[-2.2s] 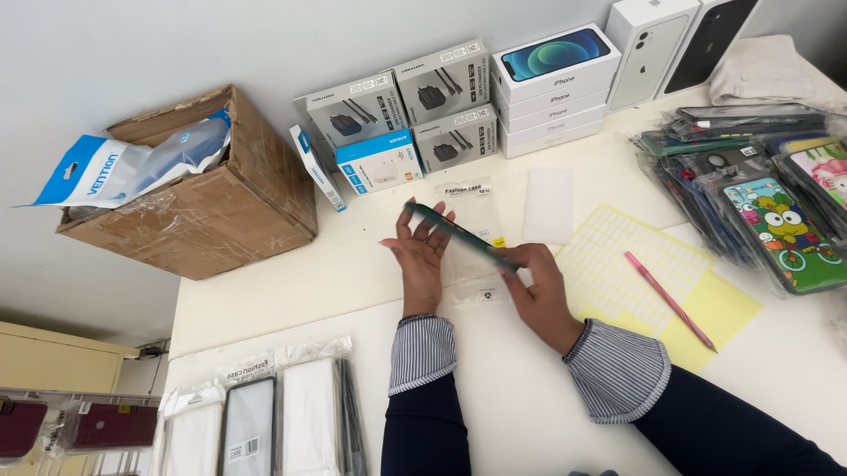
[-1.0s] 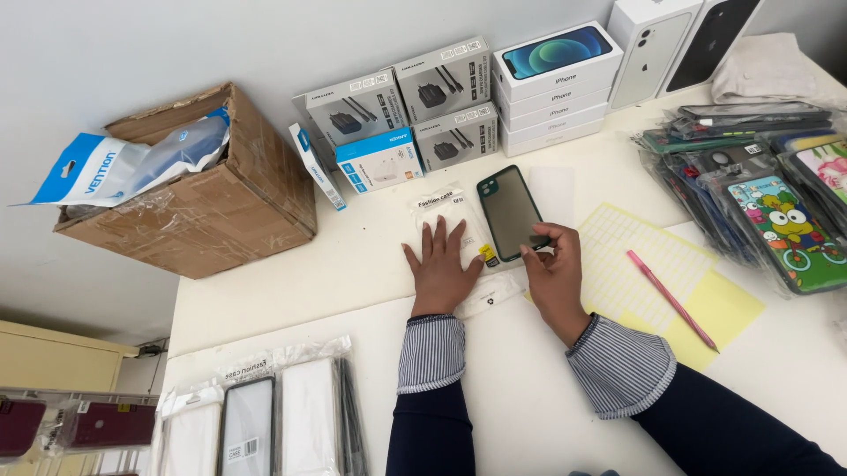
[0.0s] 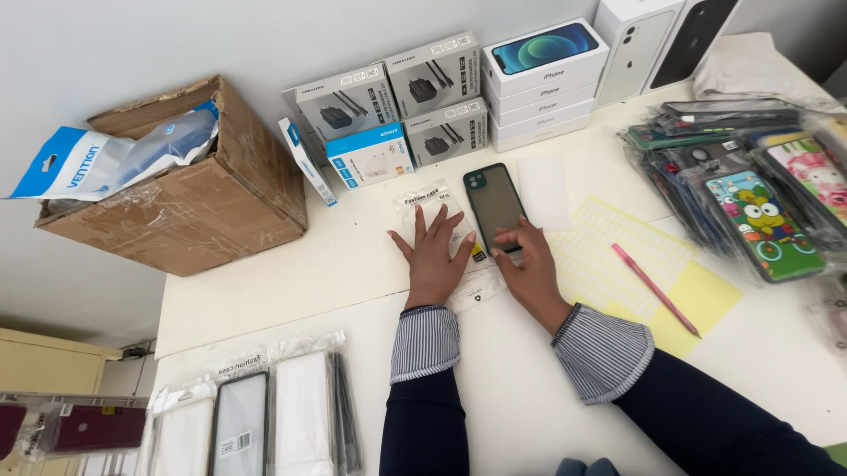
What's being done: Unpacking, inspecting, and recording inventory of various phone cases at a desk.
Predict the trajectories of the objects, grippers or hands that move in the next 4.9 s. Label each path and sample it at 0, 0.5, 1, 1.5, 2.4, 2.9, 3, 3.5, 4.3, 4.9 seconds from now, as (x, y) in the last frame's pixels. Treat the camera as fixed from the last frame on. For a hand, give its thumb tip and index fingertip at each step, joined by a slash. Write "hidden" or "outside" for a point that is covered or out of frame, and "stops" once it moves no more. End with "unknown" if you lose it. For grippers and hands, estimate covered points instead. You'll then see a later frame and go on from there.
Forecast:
pink pen: (655, 290) (655, 290) (655, 290) (640, 290) (681, 312) (681, 314) (678, 313) (681, 316) (689, 320) (694, 288)
left hand: (473, 235)/(462, 215) (493, 270)/(496, 246) (588, 389)/(582, 340) (613, 421)/(597, 362) (615, 415)/(596, 359) stops
right hand: (493, 250)/(498, 243) (499, 246)/(498, 244) (577, 252)/(580, 240) (674, 327)/(670, 315) (624, 323)/(647, 334) (630, 323)/(647, 336) (629, 323)/(645, 335) (634, 321)/(647, 335) (637, 317)/(651, 332) (663, 312)/(679, 287)

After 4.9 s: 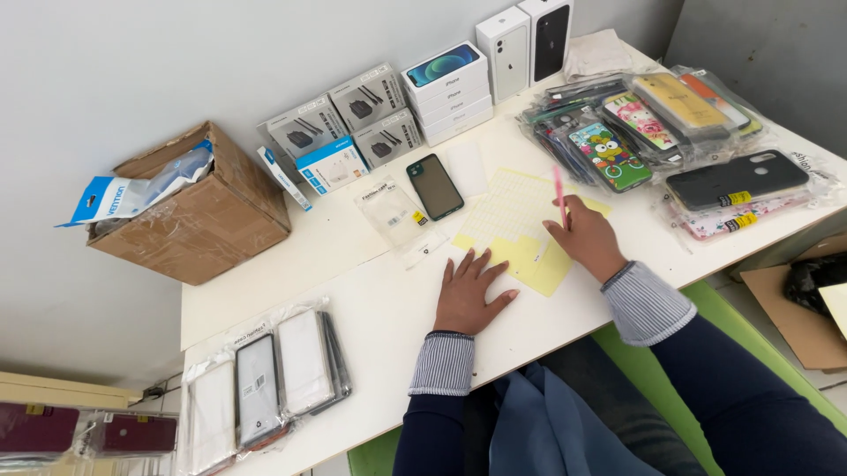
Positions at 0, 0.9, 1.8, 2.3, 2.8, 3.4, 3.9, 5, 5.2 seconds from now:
dark green translucent phone case: (435, 186) (435, 186) (435, 186) (435, 186) (435, 186) (435, 186) (429, 181) (425, 168) (401, 191)
pink pen: (561, 201) (540, 226) stops
small white label sticker: (539, 257) (538, 258) (538, 258) (537, 258) (536, 251) (448, 190) (426, 176) hidden hidden
left hand: (517, 292)/(507, 264) (516, 292)/(506, 266) (514, 291)/(505, 266) (513, 292)/(504, 267) (513, 291)/(504, 265) (426, 250)/(423, 242) (387, 220)/(384, 213) (404, 199)/(393, 190) (398, 190)/(376, 186)
right hand: (549, 225)/(559, 206) (549, 257)/(543, 255) (550, 256)/(542, 252) (548, 255)/(544, 251) (547, 258)/(542, 247) (457, 220)/(455, 192) (427, 213)/(433, 178) (448, 178)/(473, 154) (425, 200)/(446, 171)

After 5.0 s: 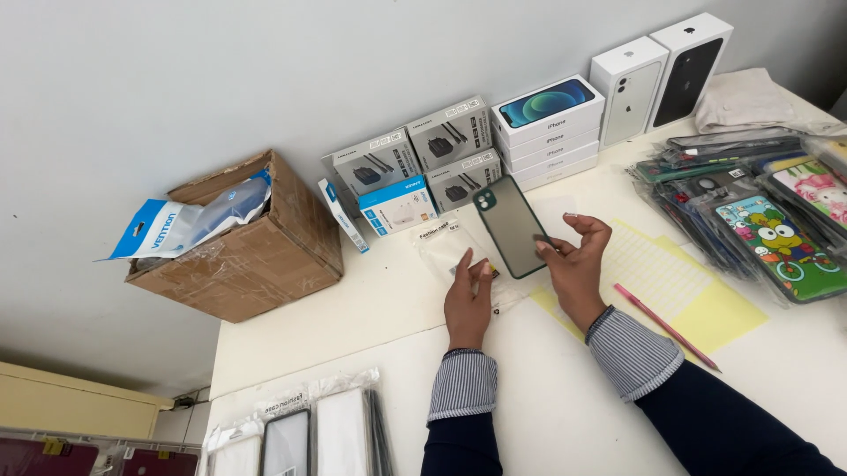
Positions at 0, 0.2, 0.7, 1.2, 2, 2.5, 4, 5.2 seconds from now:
dark green translucent phone case: (512, 226) (480, 252) (503, 261) (511, 264) (507, 265) (507, 264) (471, 272) (472, 258)
white foam insert sheet: (556, 219) (556, 219) (556, 219) (556, 219) (556, 219) (556, 219) (556, 219) (467, 252)
left hand: (485, 267)/(471, 251) (481, 257)/(452, 243) (508, 280)/(491, 265) (515, 286)/(498, 271) (514, 287)/(498, 272) (514, 287)/(498, 271) (460, 271)/(475, 251) (461, 262)/(462, 249)
right hand: (542, 246)/(581, 220) (510, 269)/(542, 238) (517, 256)/(519, 259) (513, 249)/(521, 252) (506, 249)/(513, 250) (506, 246)/(518, 238) (507, 254)/(500, 240) (483, 286)/(475, 279)

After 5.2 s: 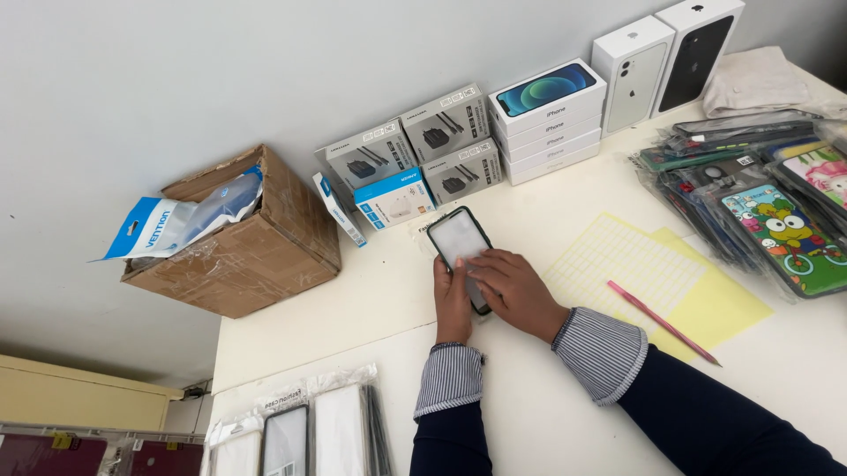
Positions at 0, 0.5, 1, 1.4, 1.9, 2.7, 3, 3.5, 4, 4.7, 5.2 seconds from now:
dark green translucent phone case: (464, 254) (447, 258) (480, 236) (482, 237) (499, 222) (488, 259) (493, 252) stops
clear plastic case bag with yellow tag: (426, 230) (426, 230) (426, 230) (463, 260) (447, 245) (399, 255) (401, 250) (403, 250) (408, 250) stops
white foam insert sheet: (462, 246) (445, 255) hidden hidden hidden hidden hidden hidden hidden hidden hidden
small white label sticker: hidden hidden hidden hidden (474, 214) (470, 271) (473, 262) stops
left hand: (454, 257)/(456, 244) (443, 258)/(432, 246) (442, 260)/(433, 248) (460, 274)/(445, 252) (443, 258)/(430, 246) (431, 257)/(388, 263) (438, 256)/(393, 255) (443, 256)/(393, 253) (448, 257)/(396, 253) (448, 257)/(400, 252) (452, 258)/(404, 251)
right hand: (477, 282)/(469, 275) (464, 316)/(463, 273) (504, 255)/(496, 240) (506, 261)/(498, 248) (512, 240)/(515, 228) (516, 230)/(516, 223) (523, 227)/(523, 219) stops

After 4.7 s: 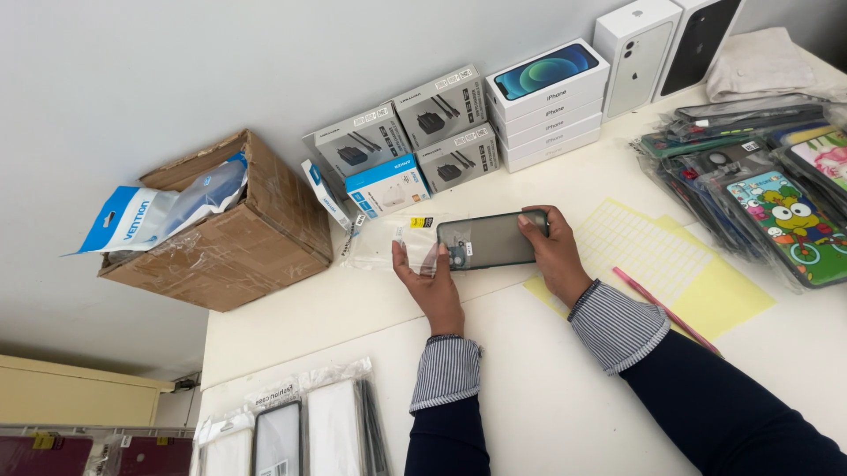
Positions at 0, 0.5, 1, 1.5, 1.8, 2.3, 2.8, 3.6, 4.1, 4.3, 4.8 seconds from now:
dark green translucent phone case: (492, 241) (492, 240) (493, 241) (491, 241) (496, 236) (483, 236) (475, 238) (451, 236) (458, 219) (455, 203) (464, 220)
clear plastic case bag with yellow tag: (402, 243) (404, 241) (407, 242) (417, 240) (422, 237) (433, 238) (434, 234) (443, 233) (456, 216) (455, 203) (464, 220)
small white label sticker: (468, 249) (468, 249) (470, 250) (467, 252) (473, 244) (458, 238) (449, 241) (440, 220) (435, 207) hidden hidden
left hand: (444, 248)/(394, 243) (447, 249)/(397, 242) (448, 250)/(402, 241) (448, 251)/(402, 240) (449, 250)/(403, 238) (456, 248)/(419, 230) (459, 247)/(422, 228) (463, 247)/(428, 226) (490, 254)/(449, 219) (484, 251)/(461, 223) (457, 246)/(449, 228)
right hand: (521, 218)/(524, 213) (520, 218)/(523, 213) (521, 217)/(523, 213) (519, 215)/(521, 212) (528, 213)/(530, 209) (514, 224)/(517, 212) (501, 234)/(505, 217) (490, 270)/(491, 226) (491, 260)/(496, 220) (497, 253)/(479, 237) (491, 257)/(488, 245)

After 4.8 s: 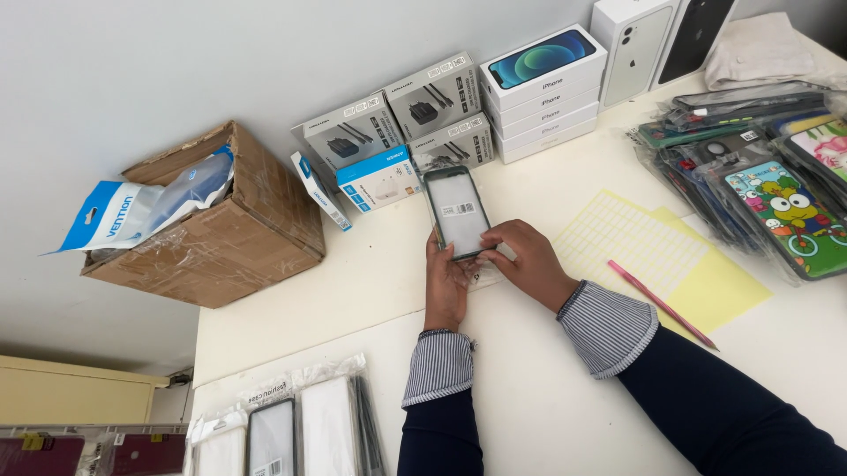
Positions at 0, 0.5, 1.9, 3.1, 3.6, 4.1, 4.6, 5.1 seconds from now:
dark green translucent phone case: (458, 213) (462, 213) (454, 196) (471, 359) (494, 411) (493, 407) stops
clear plastic case bag with yellow tag: (458, 213) (462, 213) (454, 196) (471, 359) (494, 411) (493, 407) (489, 393) (488, 396)
white foam insert sheet: (458, 216) (462, 215) (454, 199) (471, 362) (495, 415) (494, 410) (492, 402) (491, 403)
left hand: (452, 240)/(444, 220) (479, 248)/(448, 221) (465, 246)/(464, 235) (486, 411)/(486, 404) outside/(508, 475) outside/(507, 467) (508, 455)/(497, 459) (502, 456)/(494, 465)
right hand: (486, 251)/(483, 238) (499, 237)/(491, 235) (498, 237)/(490, 227) (530, 394)/(523, 395) outside/(543, 453) outside/(551, 462) (530, 428)/(537, 425) (530, 430)/(536, 414)

